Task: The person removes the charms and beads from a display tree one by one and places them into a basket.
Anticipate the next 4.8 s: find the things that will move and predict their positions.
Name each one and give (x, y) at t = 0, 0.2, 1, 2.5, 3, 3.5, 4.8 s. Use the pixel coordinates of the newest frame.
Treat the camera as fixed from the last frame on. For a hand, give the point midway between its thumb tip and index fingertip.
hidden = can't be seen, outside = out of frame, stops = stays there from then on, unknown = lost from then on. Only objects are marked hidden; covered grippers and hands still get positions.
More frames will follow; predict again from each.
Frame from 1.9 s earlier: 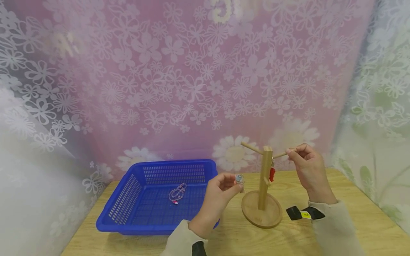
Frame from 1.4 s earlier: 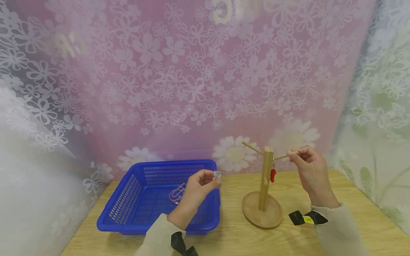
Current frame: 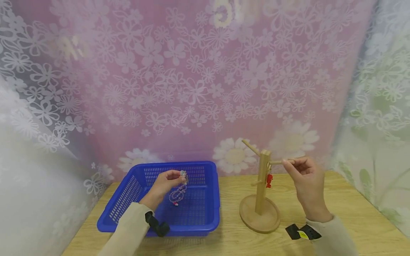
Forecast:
wooden display tree: (261, 192) (261, 192) (261, 191) (263, 189) (258, 188) (254, 186) (248, 180)
small figure charm with silver clasp: (184, 176) (181, 178) (175, 180) (175, 195) stops
left hand: (188, 177) (185, 178) (180, 179) (180, 180) (186, 179) (200, 179) (243, 173)
right hand: (290, 163) (289, 162) (276, 164) (280, 167) (280, 172) (278, 175) (271, 174)

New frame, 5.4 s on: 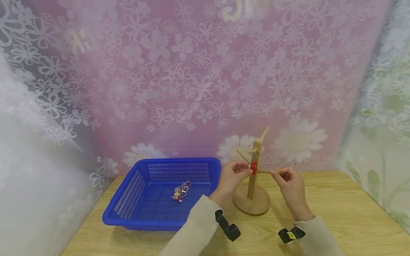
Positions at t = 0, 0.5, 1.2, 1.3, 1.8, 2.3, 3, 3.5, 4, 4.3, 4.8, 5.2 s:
red keyring charm: (254, 167) (254, 164) (253, 162) (252, 163) (250, 163) (252, 160) (252, 157) (249, 157) (246, 157) (245, 157) stops
left hand: (254, 168) (258, 165) (258, 164) (258, 164) (256, 164) (257, 161) (256, 159) (254, 159) (251, 158) (250, 157) (247, 157) (245, 155)

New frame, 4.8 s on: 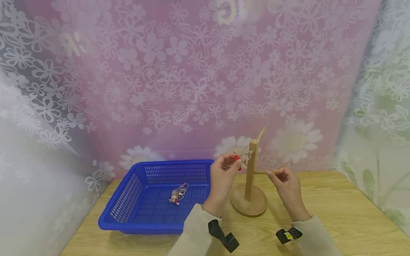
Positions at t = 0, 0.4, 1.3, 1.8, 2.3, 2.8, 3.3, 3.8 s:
red keyring charm: (238, 159) (236, 157) (230, 156) (220, 159) (206, 164) (191, 167) (184, 170) (175, 174)
left hand: (243, 158) (242, 156) (236, 155) (225, 157) (211, 160) (197, 163) (188, 166) (181, 170)

